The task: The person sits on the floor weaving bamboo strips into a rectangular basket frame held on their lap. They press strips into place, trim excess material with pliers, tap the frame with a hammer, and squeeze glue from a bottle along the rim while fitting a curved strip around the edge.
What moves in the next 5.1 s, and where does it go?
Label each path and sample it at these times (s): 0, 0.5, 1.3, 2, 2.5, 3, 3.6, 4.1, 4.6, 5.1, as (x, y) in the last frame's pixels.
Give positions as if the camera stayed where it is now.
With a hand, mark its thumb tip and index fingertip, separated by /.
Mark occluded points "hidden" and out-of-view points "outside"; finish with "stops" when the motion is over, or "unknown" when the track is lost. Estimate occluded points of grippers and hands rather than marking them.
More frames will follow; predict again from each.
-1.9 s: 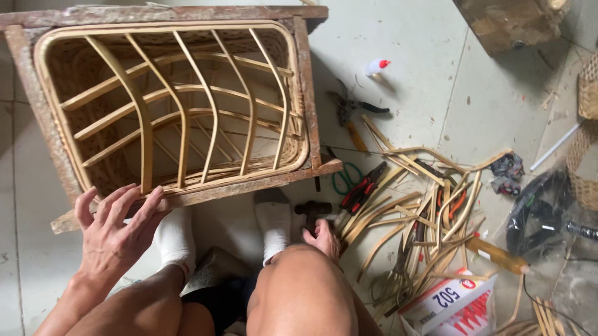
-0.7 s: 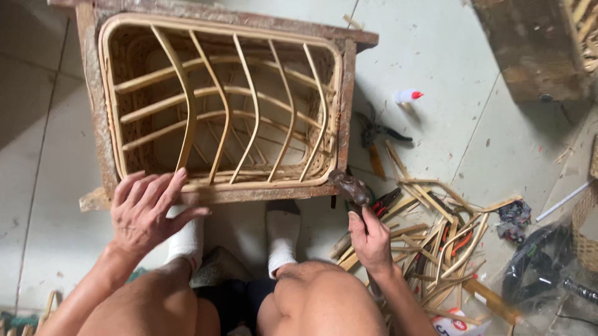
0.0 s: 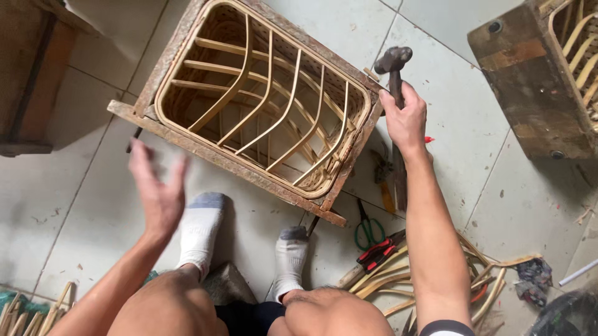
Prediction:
woven bamboo basket in wooden mold: (263, 98) (276, 86) (289, 105) (289, 114) (293, 106) (296, 96) (295, 98) (299, 101) (293, 97) (294, 97)
hammer with dark wooden handle: (397, 105) (395, 165) (383, 149) (378, 207) (388, 167) (265, 112) (259, 203) (249, 174) (316, 117) (269, 41)
left hand: (191, 149)/(131, 122) (233, 82)/(210, 27) (214, 163)/(211, 142) (215, 165)/(210, 140) (220, 162)/(212, 136) (224, 158)/(217, 136) (227, 211)/(208, 162) (222, 214)/(207, 163) (245, 212)/(246, 176) (238, 196)/(261, 173)
right hand: (378, 81)/(386, 84) (386, 141)/(387, 148) (378, 126)/(379, 118) (370, 194)/(363, 188) (377, 142)/(375, 132) (248, 106)/(239, 81) (247, 211)/(236, 178) (238, 174)/(228, 142) (293, 101)/(283, 91) (221, 1)/outside

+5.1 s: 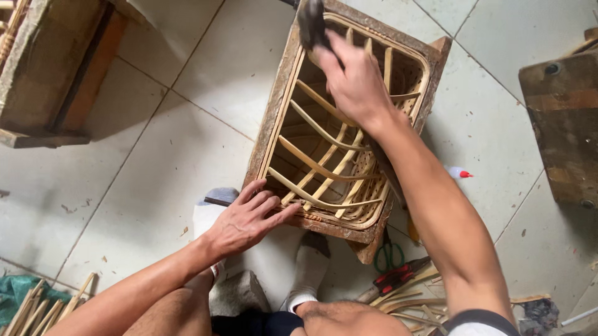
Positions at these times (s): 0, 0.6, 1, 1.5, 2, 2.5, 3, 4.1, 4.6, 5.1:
woven bamboo basket in wooden mold: (344, 123) (340, 136) (339, 132) (332, 132) (321, 134) (316, 134) (319, 139) (330, 123) (325, 131) (333, 124)
hammer with dark wooden handle: (338, 73) (381, 283) (360, 273) (390, 278) (340, 298) (349, 279) stops
red-handled pliers: (400, 274) (400, 274) (400, 274) (400, 274) (400, 274) (400, 274) (433, 296) (426, 292) (416, 239) (358, 202)
left hand: (271, 216)/(300, 198) (264, 223)/(299, 209) (277, 225)/(279, 206) (272, 227)/(275, 205) (261, 229)/(266, 203) (253, 222)/(266, 194) (278, 236)/(298, 219) (299, 224)/(329, 207) (296, 229)/(315, 209) (323, 230)/(319, 230)
right hand: (303, 32)/(295, 10) (370, 281)/(371, 273) (351, 273)/(357, 251) (384, 268)/(388, 251) (333, 290)/(348, 282) (381, 269)/(398, 257) (387, 279)/(395, 282) (420, 274)/(416, 272) (421, 265)/(410, 236) (399, 220)/(390, 208)

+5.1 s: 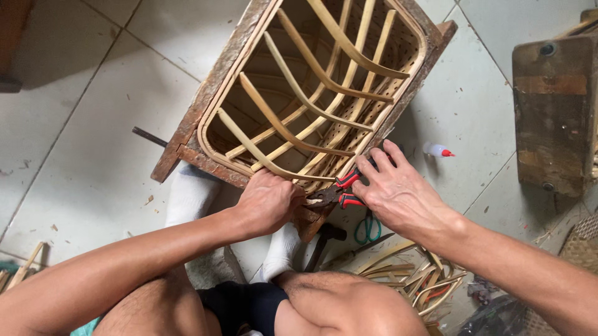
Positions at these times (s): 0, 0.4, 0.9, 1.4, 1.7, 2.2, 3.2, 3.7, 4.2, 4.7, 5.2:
woven bamboo basket in wooden mold: (313, 89) (313, 93) (308, 101) (312, 92) (318, 91) (314, 96) (311, 96) (312, 97) (307, 97) (318, 95) (315, 104)
red-handled pliers: (340, 191) (336, 202) (406, 211) (370, 231) (327, 197) (385, 242) (454, 90) (457, 69) outside (381, 211) (358, 201)
left hand: (295, 204)/(292, 204) (295, 200)/(300, 200) (272, 203)/(290, 186) (211, 134)/(204, 103) (225, 144)/(216, 117) (242, 94)/(240, 81) (248, 73)/(239, 59) (259, 62)/(246, 53) (246, 29)/(254, 38) (200, 152)/(192, 132) (220, 194)/(256, 185)
right hand: (375, 198)/(367, 185) (370, 203)/(383, 200) (423, 237)/(417, 208) (374, 253)/(359, 229) (351, 218)/(337, 199) (387, 249)/(371, 243) (423, 102)/(457, 68) (423, 92)/(456, 52) (351, 10)/outside (365, 209)/(386, 196) (354, 209)/(363, 188)

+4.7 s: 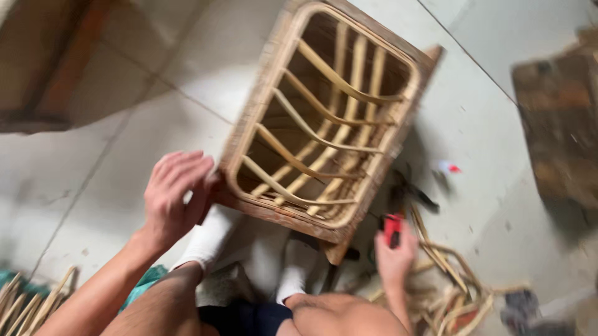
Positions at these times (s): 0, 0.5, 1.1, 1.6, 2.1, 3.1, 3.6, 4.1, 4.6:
woven bamboo basket in wooden mold: (322, 119) (321, 127) (318, 125) (316, 122) stops
red-handled pliers: (392, 227) (368, 219) stops
small glue bottle with red cap: (448, 167) (448, 167) (448, 167) (476, 145) (390, 71) (368, 40) (351, 68) (373, 41) (367, 34)
left hand: (217, 176)/(210, 159) (236, 216)/(269, 205) (234, 220)/(236, 188) (227, 202)/(223, 172) (293, 43)/outside (305, 8)/outside (360, 60)/(361, 58) (316, 20)/outside (306, 20)/outside
right hand: (380, 228)/(400, 215) (368, 229)/(376, 208) (438, 165)/(468, 167) (475, 148)/(472, 128) (383, 87)/(397, 64) (366, 55)/(378, 28) (356, 91)/(368, 50) (367, 60)/(379, 30) (374, 46)/(379, 17)

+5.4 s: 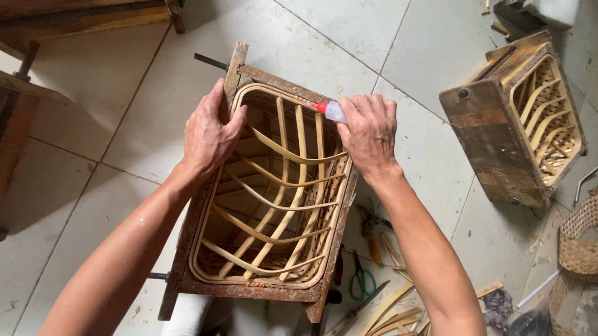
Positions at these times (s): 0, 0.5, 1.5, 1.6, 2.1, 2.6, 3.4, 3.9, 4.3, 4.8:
small glue bottle with red cap: (333, 111) (350, 118) (376, 130) (376, 130) (353, 193) (354, 194) (346, 222) (339, 260) (334, 266) (327, 282)
left hand: (247, 105)/(220, 69) (245, 106)/(211, 71) (244, 108)/(210, 67) (245, 107)/(210, 68) (243, 109)/(209, 69) (248, 105)/(213, 62) (251, 105)/(217, 60) (255, 99)/(220, 62) (208, 212)/(190, 178) (195, 266)/(177, 231)
right hand: (343, 119)/(342, 103) (359, 124)/(358, 109) (383, 139)/(387, 123) (383, 137)/(386, 122) (356, 192)/(349, 197) (354, 189)/(349, 198) (346, 220)/(340, 228) (340, 259)/(333, 264) (335, 267)/(328, 273) (329, 281)/(323, 289)

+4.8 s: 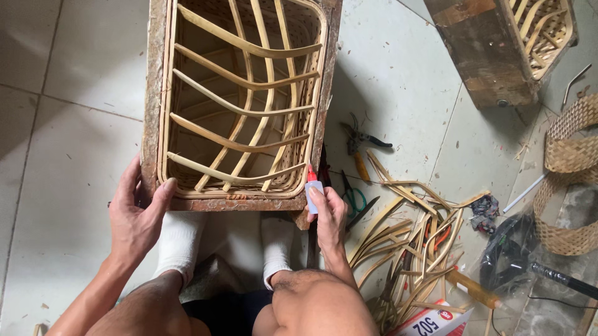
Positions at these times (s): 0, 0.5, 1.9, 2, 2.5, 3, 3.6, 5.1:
woven bamboo basket in wooden mold: (243, 95) (244, 101) (251, 93) (250, 91) (249, 86) (243, 78) (243, 75) (243, 81)
small glue bottle with red cap: (314, 192) (311, 228) (292, 197) (292, 196) (267, 190) (248, 187) (239, 177) (184, 76)
right hand: (315, 190)/(311, 201) (308, 228)/(305, 229) (298, 206)/(294, 184) (300, 207)/(295, 184) (278, 199)/(269, 177) (258, 197)/(247, 174) (247, 189)/(240, 165) (190, 56)/(172, 55)

